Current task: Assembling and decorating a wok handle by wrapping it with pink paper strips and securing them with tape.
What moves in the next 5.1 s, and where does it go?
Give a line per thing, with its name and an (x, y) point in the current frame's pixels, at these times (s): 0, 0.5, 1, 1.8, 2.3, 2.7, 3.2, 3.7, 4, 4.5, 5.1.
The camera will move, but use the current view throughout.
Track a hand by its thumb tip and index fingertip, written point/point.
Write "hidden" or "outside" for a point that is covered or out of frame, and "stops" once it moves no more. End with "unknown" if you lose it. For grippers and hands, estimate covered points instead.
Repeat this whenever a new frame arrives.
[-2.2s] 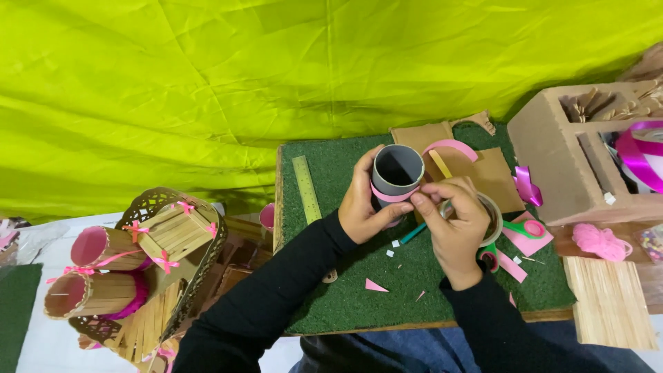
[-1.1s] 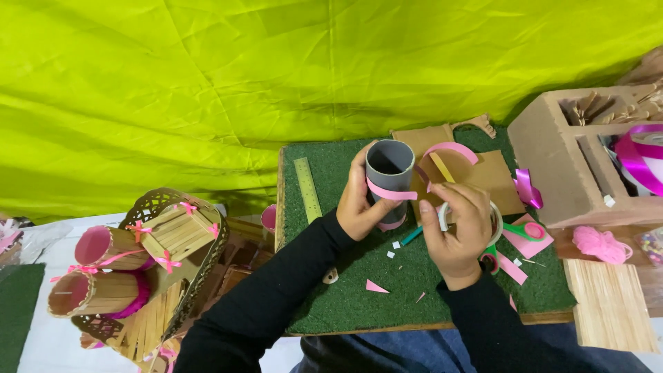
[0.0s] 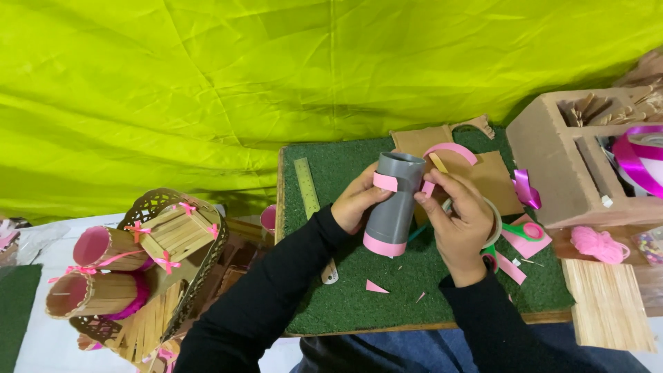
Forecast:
pink paper strip band: (386, 182) (388, 187) (400, 188) stops
left hand: (388, 189)/(399, 158) (391, 193)/(397, 157) (381, 184)/(398, 155) (377, 176)/(398, 156) (382, 179)/(402, 156) (390, 185)/(401, 156) (396, 188)/(399, 154) (401, 190)/(400, 156) (404, 192)/(400, 158) (404, 192)/(400, 161) (409, 194)/(403, 160)
right hand: (418, 192)/(435, 170) (415, 194)/(429, 177) (414, 197)/(423, 179) (419, 191)/(422, 177) (418, 193)/(413, 182) (417, 187)/(417, 176) (415, 189)/(417, 185) stops

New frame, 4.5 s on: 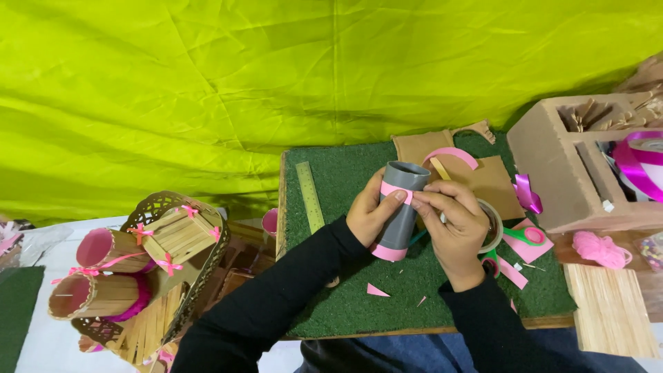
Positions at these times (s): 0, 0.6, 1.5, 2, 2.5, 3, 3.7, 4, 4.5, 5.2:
gray tube handle: (398, 210) (397, 209) (406, 196) (402, 197) (409, 199) (372, 173) (369, 177) (367, 175) (367, 173) (360, 169)
pink paper strip band: (399, 192) (399, 191) (401, 201) (405, 197) (405, 220) (359, 151) (365, 150) (365, 149) (361, 148) (351, 150)
left hand: (406, 196)/(402, 165) (411, 198)/(405, 164) (409, 211)/(402, 158) (400, 199)/(399, 157) (423, 240)/(406, 165) (334, 153)/(354, 145) (337, 147)/(364, 152) (337, 147)/(370, 156) (358, 156)/(368, 152) (352, 160)/(352, 144)
right hand: (413, 195)/(416, 191) (414, 193)/(418, 189) (410, 207)/(439, 159) (411, 204)/(432, 158) (394, 222)/(435, 169) (384, 225)/(415, 164) (390, 221)/(398, 200) (381, 217)/(391, 186) (378, 212)/(386, 187) (377, 222)/(391, 191)

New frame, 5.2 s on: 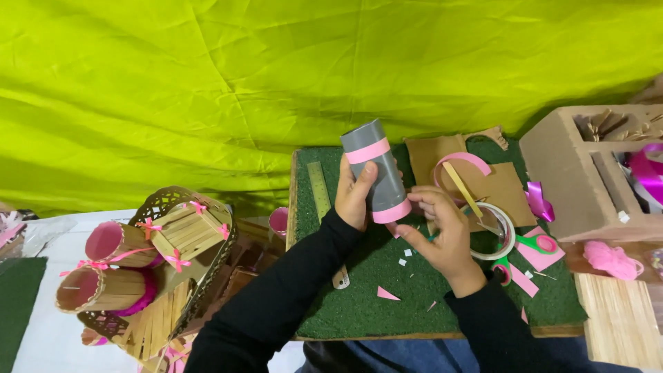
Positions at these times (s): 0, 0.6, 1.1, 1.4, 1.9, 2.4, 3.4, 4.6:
gray tube handle: (376, 172) (384, 177) (375, 172) (376, 174) (390, 185) (407, 200) (403, 203) (395, 204)
pink paper strip band: (368, 152) (375, 162) (362, 153) (364, 155) (388, 161) (404, 176) (399, 181) (393, 177)
left hand: (370, 162)/(368, 146) (385, 174)/(373, 148) (367, 164)/(362, 145) (369, 166)/(364, 148) (404, 178)/(381, 157) (405, 183)/(376, 155) (385, 177)/(379, 161) (395, 178)/(370, 157)
right hand: (392, 226)/(407, 195) (385, 227)/(413, 186) (386, 227)/(418, 190) (386, 226)/(415, 191) (429, 200)/(451, 176) (401, 213)/(428, 177) (396, 220)/(413, 176) (486, 225)/(494, 199)

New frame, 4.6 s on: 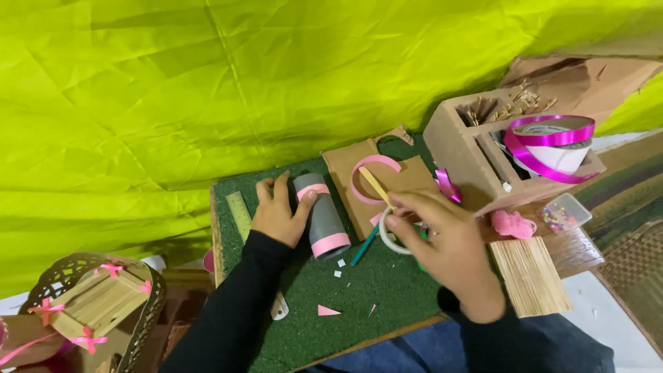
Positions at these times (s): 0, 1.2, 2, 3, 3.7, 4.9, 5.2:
gray tube handle: (321, 216) (296, 214) stops
pink paper strip band: (313, 191) (289, 192) stops
magenta ribbon roll: (551, 133) (530, 67) (506, 117) (498, 122) stops
thin white tape roll: (407, 229) (407, 229) (407, 229) (407, 229) (416, 228) (303, 184) (295, 188)
left hand: (313, 192)/(287, 176) (299, 196)/(276, 169) (305, 189)/(269, 167) (286, 187)/(285, 179) (298, 195)/(294, 186) (312, 210)/(313, 192) (317, 228)/(317, 203)
right hand: (387, 219)/(387, 194) (542, 123)/(533, 114) (501, 137)/(502, 117) (428, 192)/(422, 185) (434, 252)/(429, 240) (347, 197)/(350, 169) (335, 203)/(338, 192)

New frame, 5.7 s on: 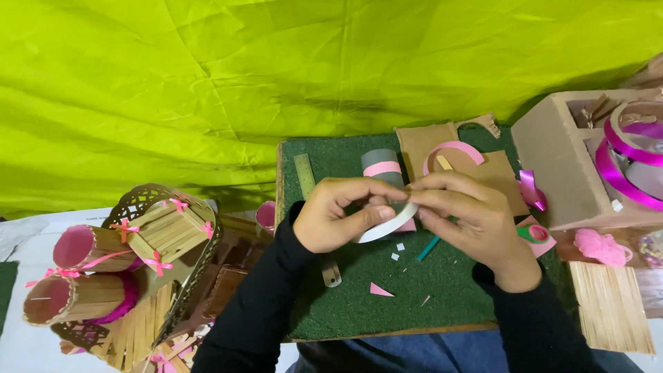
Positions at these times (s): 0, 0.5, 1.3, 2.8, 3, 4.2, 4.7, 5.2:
thin white tape roll: (385, 218) (355, 171) (342, 160) (378, 167) (378, 164) (361, 196) stops
left hand: (389, 215)/(399, 199) (364, 179)/(365, 159) (348, 160)/(349, 155) (396, 196)/(405, 194) (398, 197)/(404, 193) (373, 196)/(375, 197) (372, 198)/(369, 201) (375, 195)/(369, 200)
right hand: (417, 207)/(408, 199) (408, 214)/(419, 166) (430, 229)/(412, 171) (409, 182)/(414, 176) (411, 182)/(418, 181) (414, 190)/(415, 193) stops

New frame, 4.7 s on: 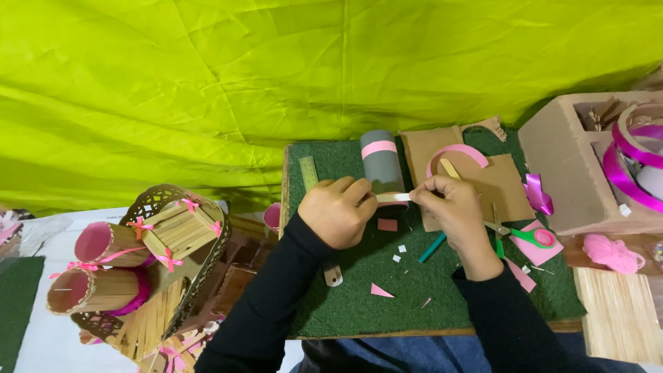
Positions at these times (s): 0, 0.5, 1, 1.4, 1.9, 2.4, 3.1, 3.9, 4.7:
left hand: (370, 199)/(367, 202) (373, 195)/(367, 201) (374, 195)/(368, 201) (374, 197)/(369, 201) (372, 198)/(369, 202) (373, 198)/(369, 201) (374, 201)/(373, 201) (374, 202)/(373, 204) (385, 200)/(380, 201)
right hand: (414, 196)/(413, 199) (415, 196)/(415, 198) (418, 195)/(417, 198) (418, 196)/(417, 198) (418, 196)/(417, 198) (417, 196)/(416, 198) (415, 199)/(413, 199) (392, 194)/(416, 175) (397, 194)/(424, 163)

